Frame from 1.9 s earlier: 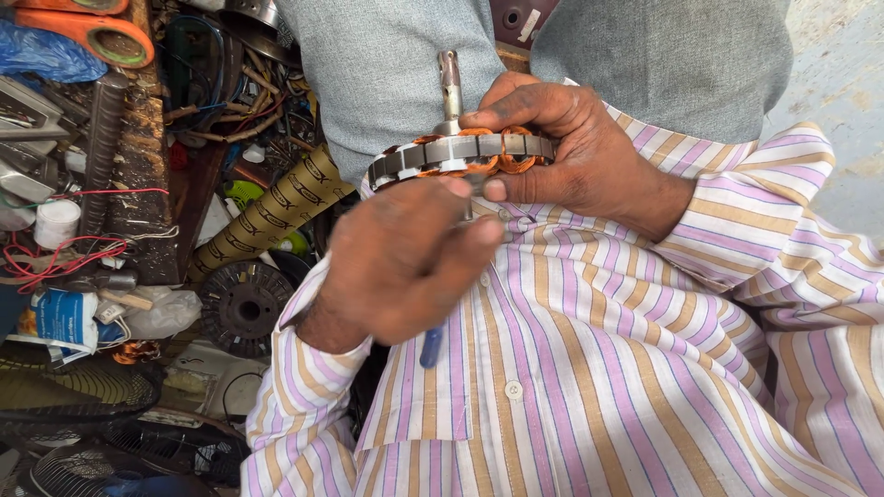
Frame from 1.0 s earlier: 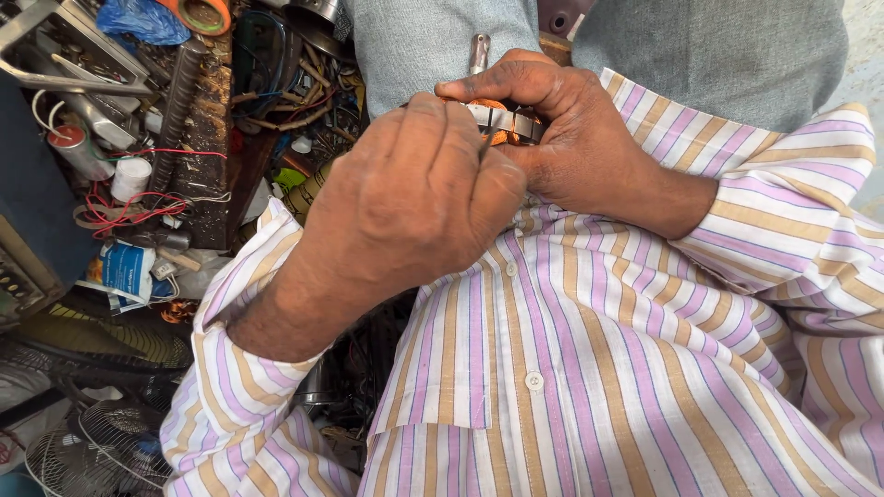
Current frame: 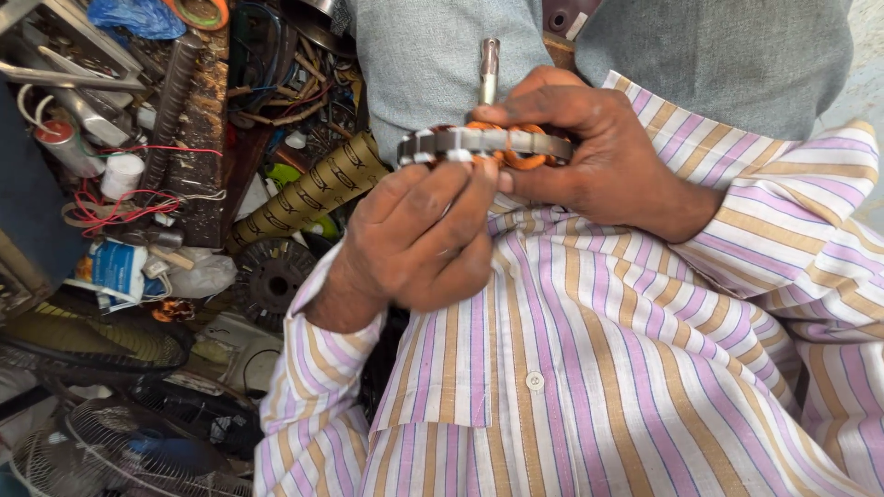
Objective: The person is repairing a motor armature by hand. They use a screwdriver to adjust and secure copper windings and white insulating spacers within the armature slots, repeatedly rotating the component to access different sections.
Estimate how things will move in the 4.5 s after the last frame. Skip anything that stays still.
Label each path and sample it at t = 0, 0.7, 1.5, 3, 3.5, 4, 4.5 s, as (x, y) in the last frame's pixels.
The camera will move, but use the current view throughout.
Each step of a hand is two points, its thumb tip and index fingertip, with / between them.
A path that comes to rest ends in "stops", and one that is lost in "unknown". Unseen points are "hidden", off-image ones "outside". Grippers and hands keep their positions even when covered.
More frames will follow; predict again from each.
motor armature with copper windings: (485, 144) (492, 164) (455, 173) (464, 136) (466, 127) (461, 127) (467, 132)
blue-handled screwdriver: hidden (365, 318) (407, 312) (492, 256) (508, 215) (533, 193) (334, 223)
left hand: (502, 217)/(482, 216) (484, 202)/(479, 197) (444, 207)/(447, 191) (467, 172)/(470, 163) (469, 160)/(473, 146) (488, 156)/(490, 139) (411, 178)/(411, 161)
right hand: (498, 186)/(483, 121) (525, 205)/(500, 150) (459, 202)/(442, 152) (500, 163)/(498, 127) (509, 154)/(508, 121) (506, 156)/(503, 123) (514, 158)/(511, 123)

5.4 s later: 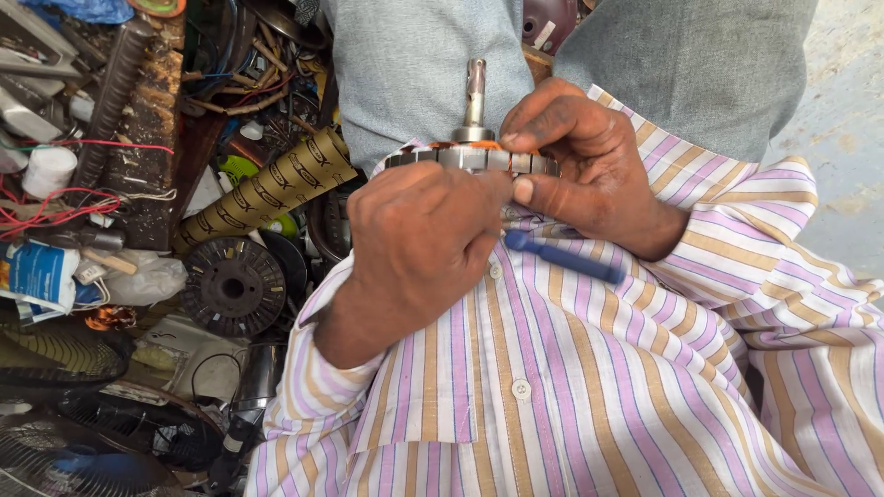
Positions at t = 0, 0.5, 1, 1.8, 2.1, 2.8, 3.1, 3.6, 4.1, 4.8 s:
motor armature with copper windings: (472, 159) (475, 184) (480, 166) (508, 172) (537, 164) (517, 158) (525, 156) (518, 153) stops
blue-handled screwdriver: (535, 247) (220, 254) (406, 301) (401, 268) (462, 271) (367, 217) (407, 246) (416, 261) (396, 249) (425, 270)
left hand: (489, 197)/(496, 184) (401, 239)/(414, 212) (491, 212)/(488, 207) (509, 225)/(500, 219) (532, 216)/(526, 217) (522, 185)/(505, 177) (529, 196)/(517, 201) (528, 194)/(519, 196) (535, 187)/(527, 192) (546, 188)/(542, 204)
right hand: (521, 186)/(516, 152) (551, 210)/(549, 184) (546, 195)/(549, 167) (556, 197)/(556, 169) (568, 190)/(571, 158) (575, 179)/(577, 143) (572, 180)/(573, 146) (562, 180)/(566, 144) (560, 182)/(566, 148) (558, 181)/(560, 147)

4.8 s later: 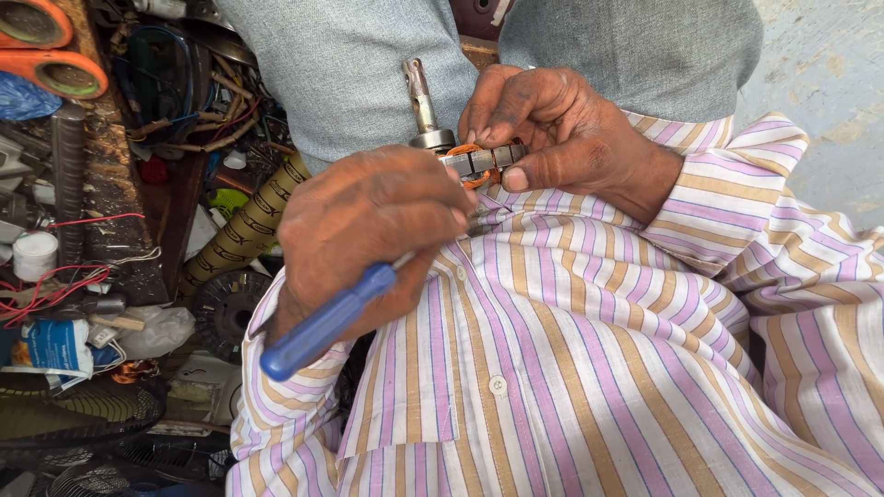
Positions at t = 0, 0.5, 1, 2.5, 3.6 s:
motor armature with copper windings: (456, 160) (424, 156) (384, 127) (355, 184) (369, 180)
blue-handled screwdriver: (359, 297) (86, 121) outside hidden hidden
left hand: (475, 195)/(467, 214) (253, 166)/(221, 150) outside (353, 239)/(342, 243) (368, 223)/(357, 220)
right hand: (509, 180)/(499, 147) (491, 156)/(487, 112) (425, 111)/(416, 71) (400, 205)/(375, 173) (407, 208)/(389, 170)

